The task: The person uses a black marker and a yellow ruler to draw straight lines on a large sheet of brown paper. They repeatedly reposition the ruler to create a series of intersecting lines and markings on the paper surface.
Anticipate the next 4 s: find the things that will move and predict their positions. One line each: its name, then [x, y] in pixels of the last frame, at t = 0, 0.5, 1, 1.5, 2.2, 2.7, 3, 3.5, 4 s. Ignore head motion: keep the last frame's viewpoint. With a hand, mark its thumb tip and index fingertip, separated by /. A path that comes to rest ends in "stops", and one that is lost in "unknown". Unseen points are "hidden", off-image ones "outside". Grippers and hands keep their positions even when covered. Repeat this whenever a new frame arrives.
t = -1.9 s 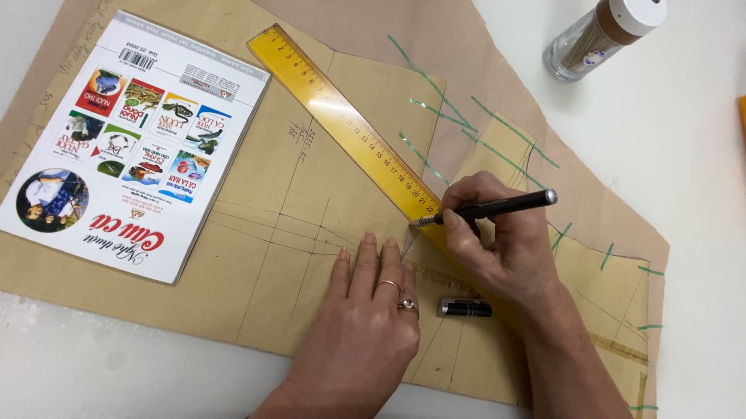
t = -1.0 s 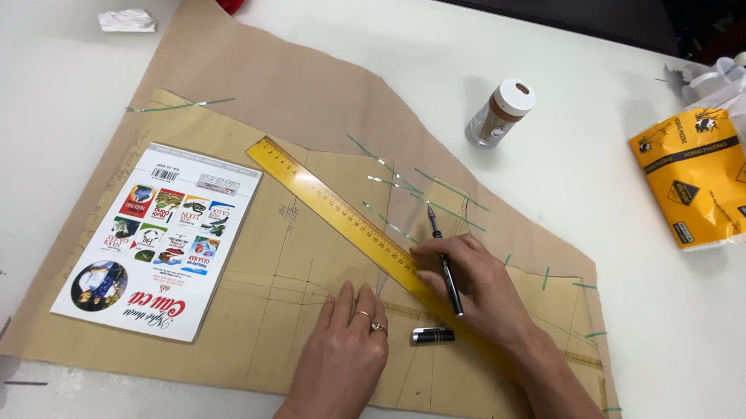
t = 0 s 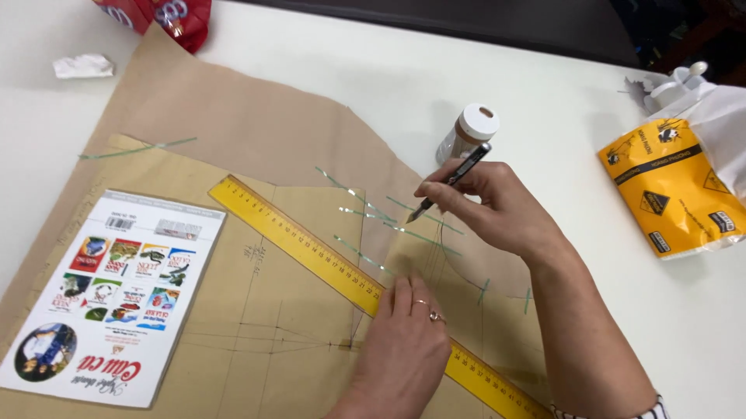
black marker pen: [449, 183] [411, 222] [402, 238] [401, 240] [414, 221] [411, 226] [416, 220] [429, 203] [440, 193]
left hand: [435, 334]/[429, 298] [441, 332]/[436, 314] [439, 320]/[440, 304] [440, 320]/[440, 308] [444, 313]/[439, 298] [439, 313]/[438, 294] [438, 310]/[437, 295] [437, 317]/[432, 268] [434, 293]/[426, 266]
right hand: [425, 189]/[416, 198] [396, 225]/[397, 231] [388, 242]/[388, 249] [385, 244]/[387, 252] [398, 220]/[400, 227] [396, 228]/[397, 236] [404, 220]/[402, 228] [418, 199]/[417, 209] [424, 187]/[425, 197]

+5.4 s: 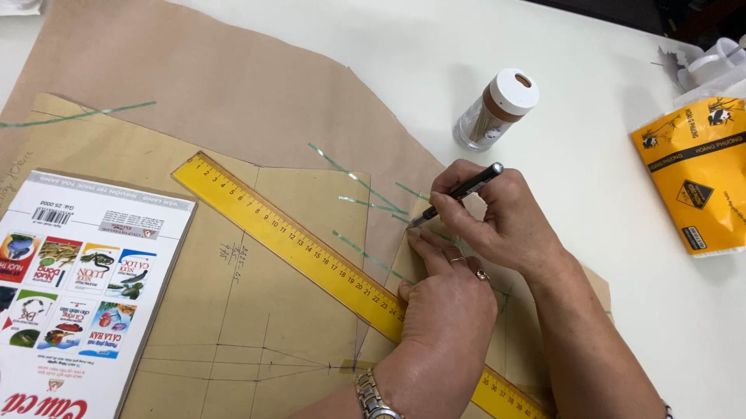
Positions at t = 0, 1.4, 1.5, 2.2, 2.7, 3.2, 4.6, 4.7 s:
black marker pen: [455, 197] [460, 187] [461, 187] [468, 181] [471, 175] [469, 180] [477, 171] [475, 172]
left hand: [445, 292]/[457, 258] [439, 307]/[463, 255] [444, 299]/[463, 256] [444, 306]/[460, 251] [452, 280]/[459, 251] [464, 299]/[465, 234] stops
right hand: [441, 194]/[436, 204] [445, 181]/[442, 194] [446, 182]/[443, 193] [452, 175]/[449, 186] [456, 171]/[454, 183] [455, 173]/[452, 184] [465, 166]/[461, 175] [464, 167]/[461, 177]

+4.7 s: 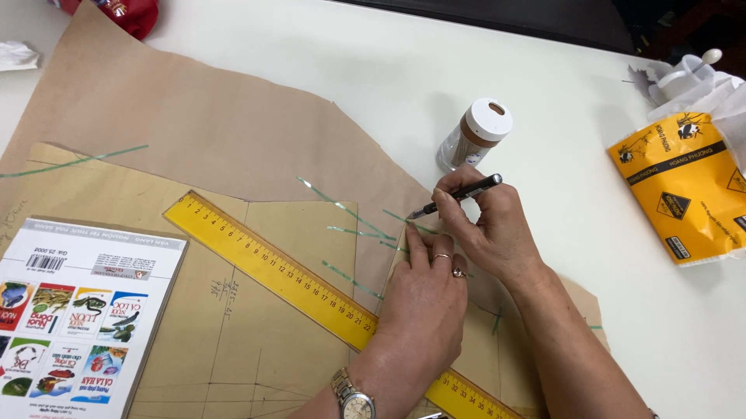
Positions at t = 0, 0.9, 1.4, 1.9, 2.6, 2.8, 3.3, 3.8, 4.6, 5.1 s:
black marker pen: [453, 198] [455, 197] [454, 199] [456, 196] [457, 196] [458, 196] [463, 193] [459, 196] [478, 196] [484, 196]
left hand: [453, 322]/[453, 259] [454, 318]/[454, 250] [453, 317]/[455, 249] [454, 314]/[455, 251] [454, 309]/[443, 252] [452, 309]/[443, 247] [455, 313]/[445, 244] [455, 311]/[444, 243] [456, 317]/[441, 248] [452, 311]/[445, 237]
right hand: [442, 194]/[441, 203] [445, 193]/[441, 203] [443, 194]/[442, 203] [446, 192]/[444, 200] [446, 191]/[442, 205] [446, 191]/[443, 208] [450, 187]/[446, 201] [448, 191]/[444, 206] [467, 192]/[465, 205] [476, 196]/[474, 204]

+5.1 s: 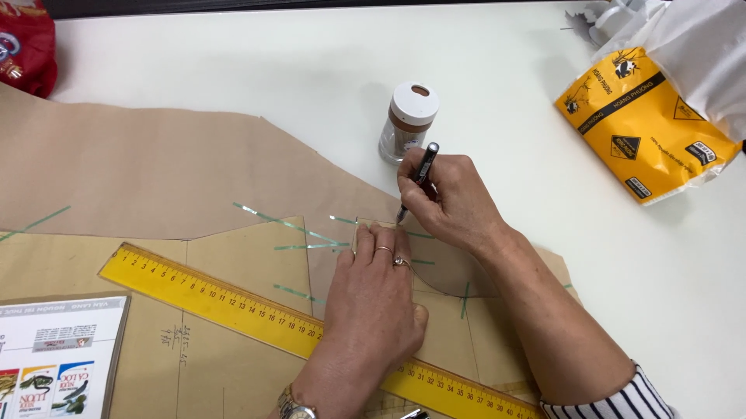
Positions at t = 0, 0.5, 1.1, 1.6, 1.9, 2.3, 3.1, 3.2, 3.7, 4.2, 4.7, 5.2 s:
black marker pen: [417, 184] [421, 182] [432, 152] [356, 236] [336, 265] [336, 273] [337, 260] [343, 256] [337, 264] [339, 260] [340, 260] [351, 220]
left hand: [419, 302]/[397, 230] [419, 303]/[400, 228] [424, 302]/[401, 230] [292, 322]/[293, 313] [291, 320]/[291, 309] [287, 320]/[293, 299] stops
right hand: [410, 185]/[409, 194] [414, 184]/[414, 192] [409, 148]/[403, 157] [330, 246]/[329, 248] [313, 270]/[312, 273] [315, 281]/[311, 285] [319, 265]/[313, 269] [326, 260]/[321, 265] [315, 273]/[312, 277] [317, 265]/[314, 272] [320, 267]/[315, 269] [334, 216]/[316, 220]

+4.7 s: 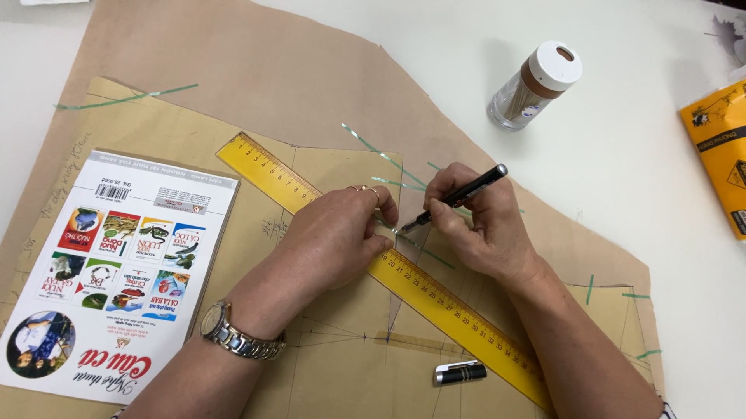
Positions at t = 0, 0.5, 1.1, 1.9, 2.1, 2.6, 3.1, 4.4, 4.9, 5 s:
black marker pen: [452, 201] [489, 162] [452, 181] [449, 187] [448, 188] [453, 186] [451, 187] [462, 165] [469, 159] [476, 154]
left hand: [382, 243]/[387, 226] [383, 244]/[389, 227] [380, 240]/[386, 224] [378, 222]/[388, 211] [380, 221]/[389, 206] [383, 222]/[391, 196] [383, 223]/[392, 197] [382, 223]/[390, 192] [381, 222]/[389, 192] [379, 217]/[387, 190]
right hand: [433, 202]/[422, 205] [478, 152]/[447, 154] [427, 184]/[420, 179] [426, 192]/[416, 188] [425, 195]/[417, 191] [430, 193]/[420, 188] [431, 192]/[421, 189] [440, 170]/[432, 170] [446, 162]/[438, 162] [452, 155]/[443, 157]

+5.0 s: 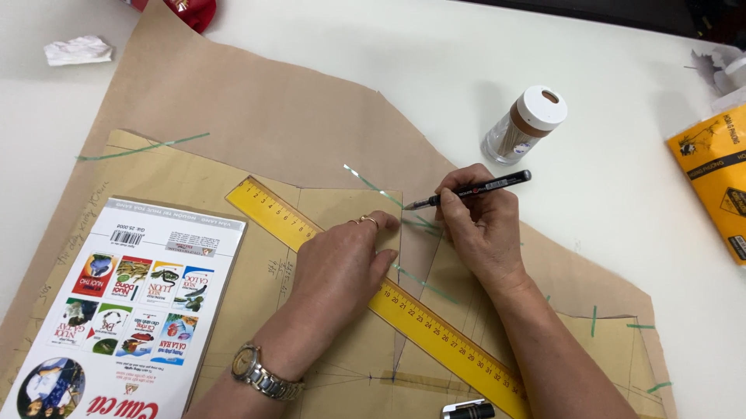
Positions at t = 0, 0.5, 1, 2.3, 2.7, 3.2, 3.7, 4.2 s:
left hand: [378, 254]/[385, 227] [381, 248]/[388, 219] [380, 245]/[387, 216] [379, 249]/[384, 205] stops
right hand: [445, 193]/[437, 194] [439, 193]/[433, 193] [438, 196]/[432, 197] [441, 186]/[435, 185] [439, 186]/[432, 185] [439, 184]/[432, 184] [438, 180]/[432, 179] [438, 178]/[432, 175]

